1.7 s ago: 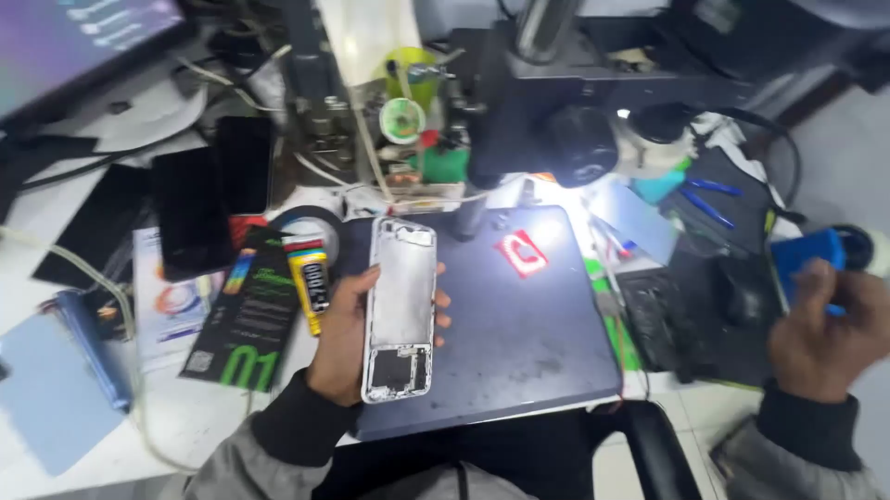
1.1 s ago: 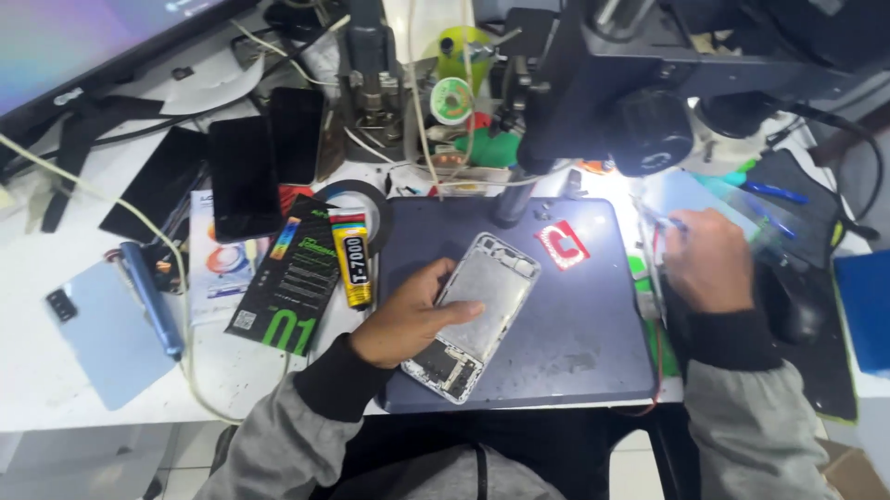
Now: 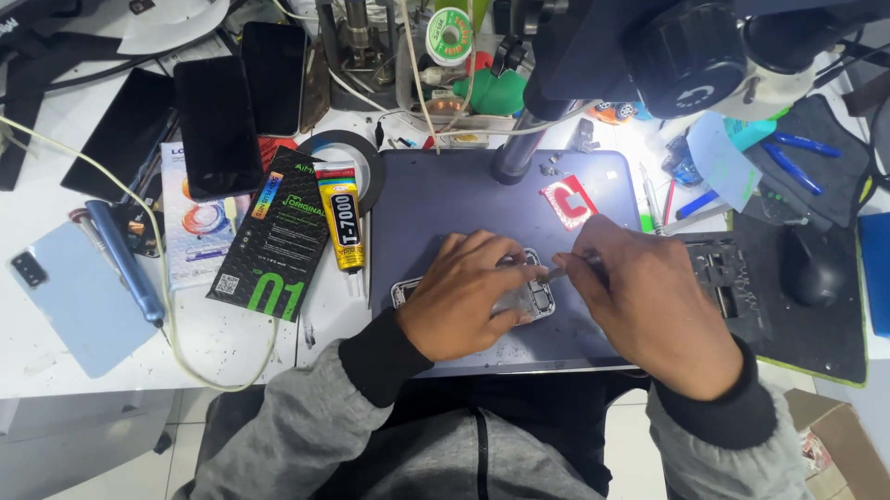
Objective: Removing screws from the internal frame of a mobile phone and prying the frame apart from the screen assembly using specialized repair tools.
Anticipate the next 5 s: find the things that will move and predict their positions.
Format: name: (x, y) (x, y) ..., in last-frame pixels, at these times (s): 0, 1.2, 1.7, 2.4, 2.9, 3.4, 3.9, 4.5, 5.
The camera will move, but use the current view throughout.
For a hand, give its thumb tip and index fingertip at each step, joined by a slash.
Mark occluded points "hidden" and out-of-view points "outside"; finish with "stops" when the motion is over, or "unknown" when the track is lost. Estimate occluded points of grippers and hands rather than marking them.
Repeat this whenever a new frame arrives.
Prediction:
metal blade tool with red end: (591, 261) (574, 257) (570, 263) (577, 286) (597, 293) (603, 286) (607, 271) (590, 277) (589, 275)
left hand: (528, 320)/(546, 278) (526, 316)/(534, 274) (532, 345)/(526, 265) (535, 339)/(530, 295) (534, 319)/(528, 301) (542, 300)/(535, 295) (529, 280)/(526, 296) (537, 303)/(538, 277) (538, 303)/(534, 279)
right hand: (567, 259)/(588, 272) (556, 257)/(573, 259) (546, 278)/(559, 276) (554, 296)/(552, 276) (566, 322)/(565, 289) (578, 292)/(587, 296) (586, 279)/(593, 274) (559, 291)/(541, 233) (585, 286)/(566, 258)

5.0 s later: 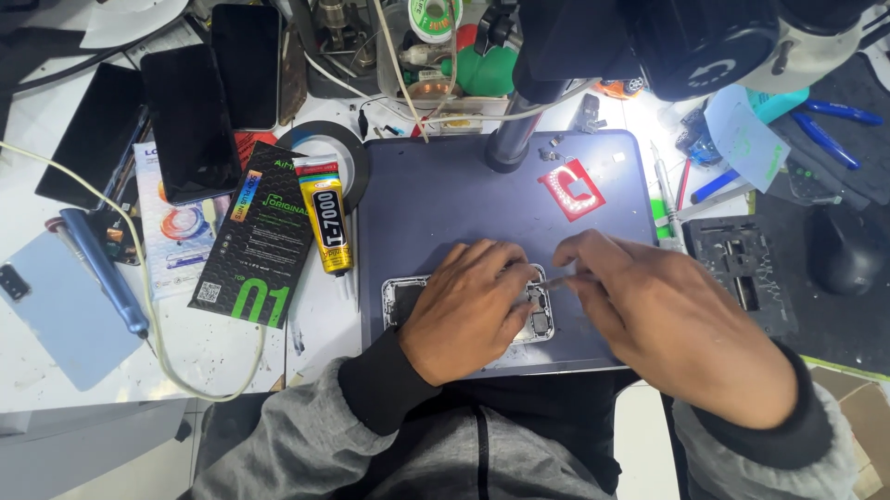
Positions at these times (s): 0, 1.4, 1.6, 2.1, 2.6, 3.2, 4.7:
metal blade tool with red end: (587, 276) (591, 285) (589, 286) (593, 286) (591, 268) (589, 281) (611, 260)
left hand: (534, 304)/(530, 277) (522, 291)/(520, 292) (525, 294)/(521, 295) (528, 298)/(527, 297) (520, 283)/(517, 282) (520, 297)/(518, 298) (430, 173)/(434, 169)
right hand: (583, 289)/(562, 258) (574, 294)/(579, 286) (560, 301)/(587, 284) (586, 300)/(581, 291) (587, 278)/(592, 270) (580, 288)/(580, 283) (603, 269)/(605, 267)

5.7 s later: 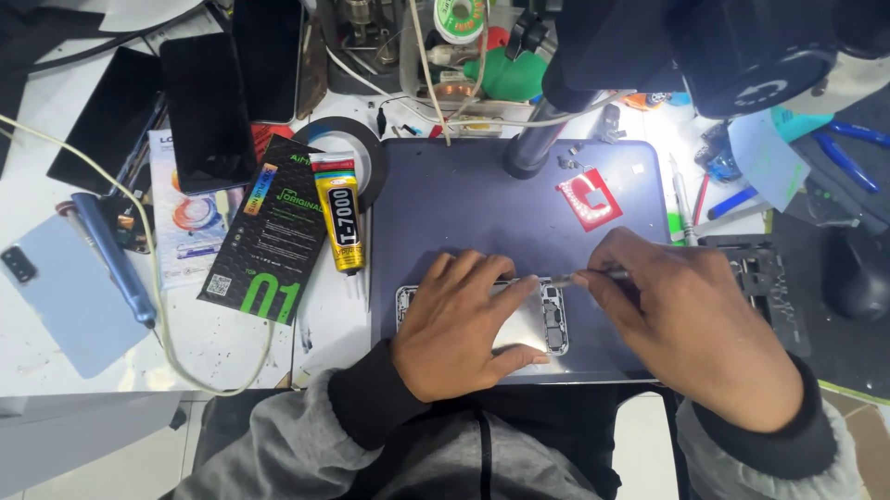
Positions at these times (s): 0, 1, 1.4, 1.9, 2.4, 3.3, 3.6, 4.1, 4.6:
metal blade tool with red end: (601, 276) (596, 273) (613, 282) (625, 273) (622, 272) (610, 272) (612, 274) stops
left hand: (547, 358)/(531, 283) (546, 359)/(530, 281) (539, 318)/(532, 285) (538, 314)/(514, 309) (535, 314)/(512, 308) (536, 313)/(518, 305) (538, 313)/(518, 306) (533, 311)/(518, 303) (528, 307)/(518, 304)
right hand: (593, 279)/(605, 280) (584, 276)/(577, 267) (596, 300)/(598, 284) (617, 275)/(621, 277) (612, 275)/(610, 271) (597, 284)/(588, 281) (596, 283)/(578, 274) (596, 284)/(579, 267) (600, 302)/(589, 267)

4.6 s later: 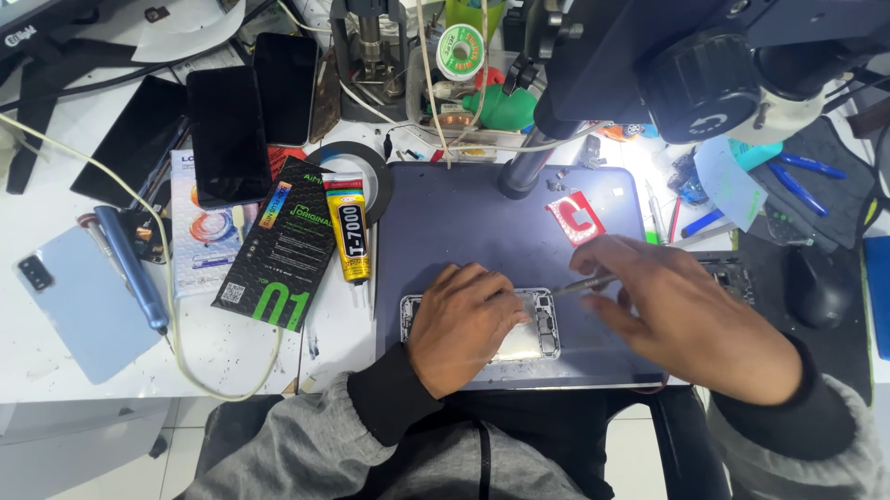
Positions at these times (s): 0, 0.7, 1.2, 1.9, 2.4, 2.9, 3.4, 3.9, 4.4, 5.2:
metal blade tool with red end: (604, 281) (597, 285) (667, 270) (618, 286) (609, 285) (602, 284) (601, 282) (598, 281) (602, 281) (643, 267)
left hand: (524, 315)/(515, 312) (532, 307)/(518, 303) (519, 288)/(512, 297) (513, 295)/(505, 295) (515, 296)/(505, 296) (514, 297)/(505, 297) (506, 296)/(517, 290) (510, 300)/(518, 293) (508, 298)/(519, 290) (521, 301)/(529, 313)
right hand: (589, 306)/(579, 274) (590, 279)/(598, 296) (659, 280)/(660, 281) (600, 288)/(611, 292) (572, 290)/(590, 283) (568, 306)/(577, 272) (608, 301)/(575, 276) (559, 301)/(575, 261) (593, 292)/(568, 287) (643, 262)/(649, 267)

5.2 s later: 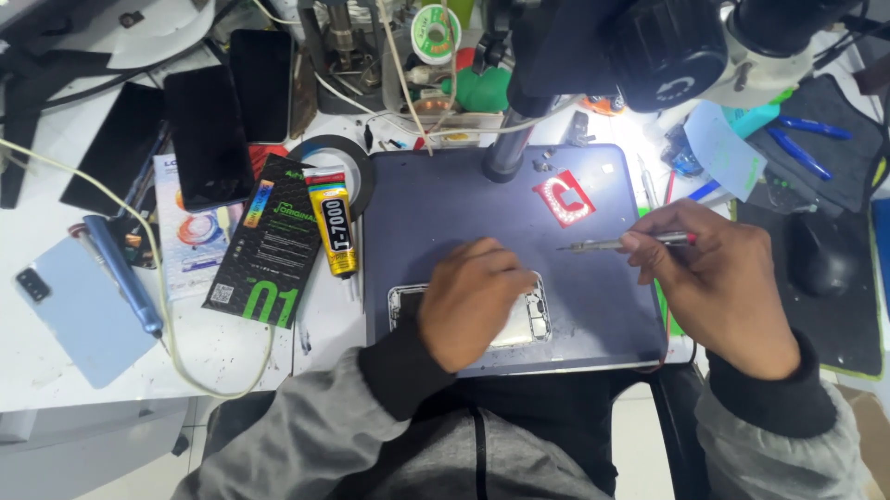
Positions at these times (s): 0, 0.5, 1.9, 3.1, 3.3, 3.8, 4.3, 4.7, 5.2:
metal blade tool with red end: (629, 243) (631, 244) (616, 304) (588, 305) (585, 297) (592, 299) (595, 298) (594, 298) (600, 323)
left hand: (510, 286)/(518, 296) (520, 266)/(521, 296) (527, 354)/(513, 280) (522, 342)/(511, 283) (521, 342)/(512, 280) (538, 340)/(526, 302) (537, 317)/(530, 300) (543, 311)/(534, 306) (519, 286)/(519, 316)
right hand: (628, 239)/(635, 243) (629, 239)/(641, 242) (591, 306)/(605, 306) (562, 311)/(598, 319) (593, 317)/(531, 300) (577, 315)/(557, 280) (580, 317)/(555, 290) (575, 318)/(564, 298) (589, 327)/(585, 332)

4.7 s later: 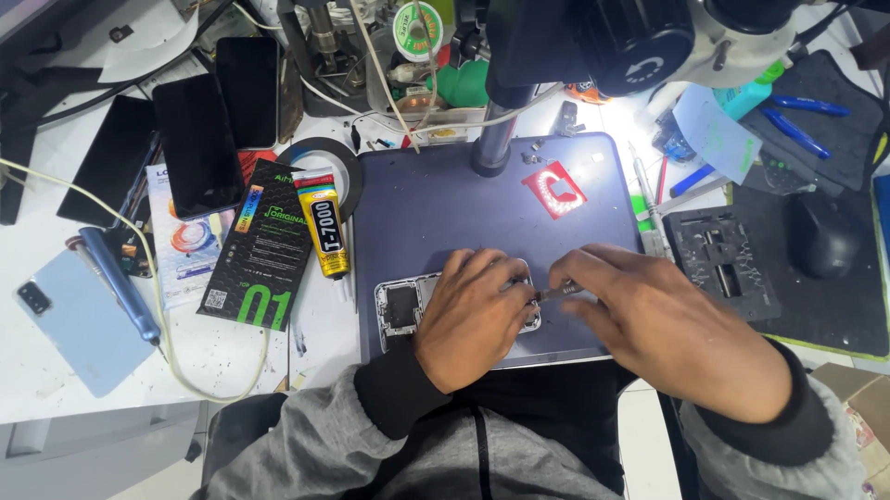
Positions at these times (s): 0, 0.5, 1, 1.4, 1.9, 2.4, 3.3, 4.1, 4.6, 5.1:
metal blade tool with red end: (584, 287) (591, 312) (588, 321) (577, 320) (588, 319) (590, 316) (602, 310) (582, 322) (572, 316) (566, 326)
left hand: (536, 303)/(527, 298) (512, 279)/(513, 309) (531, 287)/(519, 313) (525, 283)/(524, 296) (389, 179)/(406, 176) (505, 276)/(488, 263) (523, 308)/(524, 321) (390, 190)/(397, 182) (382, 179)/(390, 175) (519, 352)/(509, 327)
right hand: (565, 308)/(555, 289) (580, 316)/(577, 322) (550, 338)/(599, 328) (563, 339)/(559, 325) (563, 334)/(578, 333) (567, 333)/(551, 319) (601, 324)/(579, 310) (565, 328)/(566, 333) (546, 366)/(539, 311) (559, 351)/(531, 322)

